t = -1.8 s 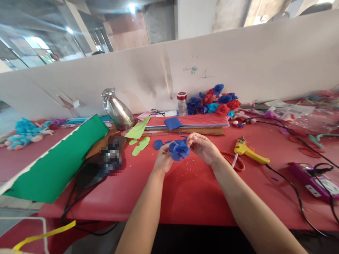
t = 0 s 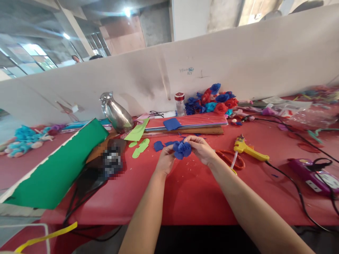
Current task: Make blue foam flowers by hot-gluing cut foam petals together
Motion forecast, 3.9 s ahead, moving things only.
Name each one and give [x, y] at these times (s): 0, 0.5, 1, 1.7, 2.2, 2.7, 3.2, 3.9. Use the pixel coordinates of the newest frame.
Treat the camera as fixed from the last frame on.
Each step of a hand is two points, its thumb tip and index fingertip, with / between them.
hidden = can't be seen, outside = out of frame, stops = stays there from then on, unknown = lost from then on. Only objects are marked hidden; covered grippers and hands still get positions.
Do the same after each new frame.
blue foam flower: [182, 150] [169, 140] [169, 141] [173, 140] [174, 139] [178, 140] [184, 144] [187, 146]
yellow hot glue gun: [247, 149] [247, 149] [247, 149] [247, 149] [247, 149] [245, 147] [242, 146] [205, 161]
left hand: [183, 152]/[181, 150] [174, 145]/[171, 145] [174, 145]/[170, 147] [178, 146]/[174, 145] [179, 145]/[175, 146] [181, 149]/[178, 150] [180, 150]/[180, 149] [183, 155]/[186, 154]
right hand: [184, 141]/[185, 145] [179, 145]/[181, 145] [176, 151]/[174, 149] [179, 150]/[176, 149] [181, 154]/[177, 150] [244, 152]/[243, 149] [233, 152]/[230, 153] [203, 165]/[203, 166]

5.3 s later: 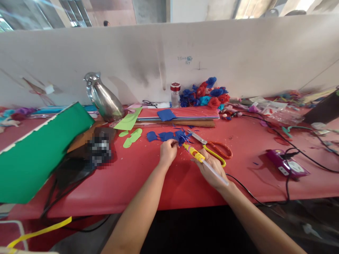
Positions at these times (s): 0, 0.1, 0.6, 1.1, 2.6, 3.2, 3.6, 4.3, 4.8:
blue foam flower: [182, 138] [182, 138] [180, 134] [180, 123] [179, 126] [178, 125] [178, 125] [179, 125] [183, 124]
yellow hot glue gun: [196, 155] [196, 154] [229, 139] [231, 141] stops
left hand: [177, 144]/[180, 145] [177, 144]/[180, 145] [178, 140]/[177, 141] [184, 131]/[179, 132] [182, 131]/[178, 132] [183, 130]/[181, 131] stops
right hand: [194, 158]/[198, 159] [195, 158]/[197, 160] [228, 144]/[229, 142] [188, 140]/[184, 137] [179, 140]/[179, 141] [182, 139]/[176, 139] [181, 138]/[177, 139] [182, 139]/[178, 141] [185, 133]/[185, 132]

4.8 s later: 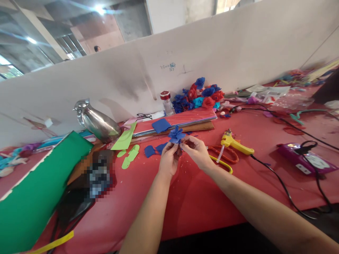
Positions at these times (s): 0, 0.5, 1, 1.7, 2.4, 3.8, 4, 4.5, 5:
blue foam flower: [177, 135] [180, 135] [179, 136] [175, 136] [179, 137] [179, 142] stops
left hand: [180, 143]/[178, 144] [184, 144]/[183, 143] [184, 143]/[183, 145] [184, 144]/[180, 146] [186, 145]/[183, 148] [183, 146]/[181, 149] [183, 145]/[181, 151] [180, 146]/[178, 153] [182, 146]/[180, 150]

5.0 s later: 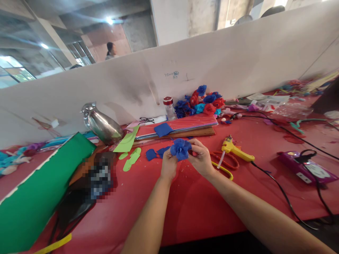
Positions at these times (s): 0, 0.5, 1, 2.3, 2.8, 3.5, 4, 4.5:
blue foam flower: [181, 149] [181, 148] [178, 147] [178, 148] [178, 148] [179, 143] [180, 140] [180, 139]
left hand: [183, 150]/[182, 154] [185, 150]/[184, 153] [181, 148]/[181, 146] unknown
right hand: [182, 151]/[181, 154] [183, 151]/[181, 153] [187, 147]/[184, 147] [186, 143]/[188, 149] [185, 144]/[187, 150] [186, 142]/[185, 147] [183, 146]/[183, 146] [188, 143]/[186, 142]

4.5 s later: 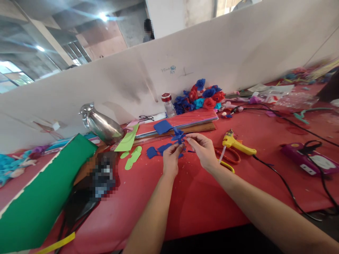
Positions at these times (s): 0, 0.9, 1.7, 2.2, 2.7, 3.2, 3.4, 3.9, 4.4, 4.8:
blue foam flower: [179, 136] [174, 141] [174, 142] [171, 144] [169, 137] stops
right hand: [187, 140]/[185, 138] [180, 148]/[180, 151] [179, 149]/[181, 151] [181, 145]/[181, 147] [181, 147]/[182, 147] [180, 148]/[183, 149] [180, 149]/[184, 149] [183, 150]/[187, 149] [182, 144]/[190, 148] [181, 144]/[181, 144]

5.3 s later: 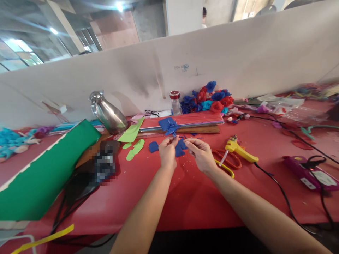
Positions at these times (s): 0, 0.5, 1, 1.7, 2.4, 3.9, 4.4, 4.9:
blue foam flower: [172, 128] [174, 137] [173, 137] [182, 139] [180, 142] [179, 147] [181, 148] [182, 145]
left hand: [180, 137]/[178, 138] [182, 147]/[179, 146] [181, 147]/[179, 146] [186, 149]/[185, 149] [182, 146]/[181, 146] [181, 149]/[179, 148] [180, 150]/[179, 151] unknown
right hand: [186, 143]/[185, 143] [186, 145]/[187, 146] [188, 142]/[188, 147] [186, 146]/[183, 149] [184, 148]/[181, 150] [182, 149]/[182, 151] [188, 149]/[187, 149] [189, 142]/[188, 140]

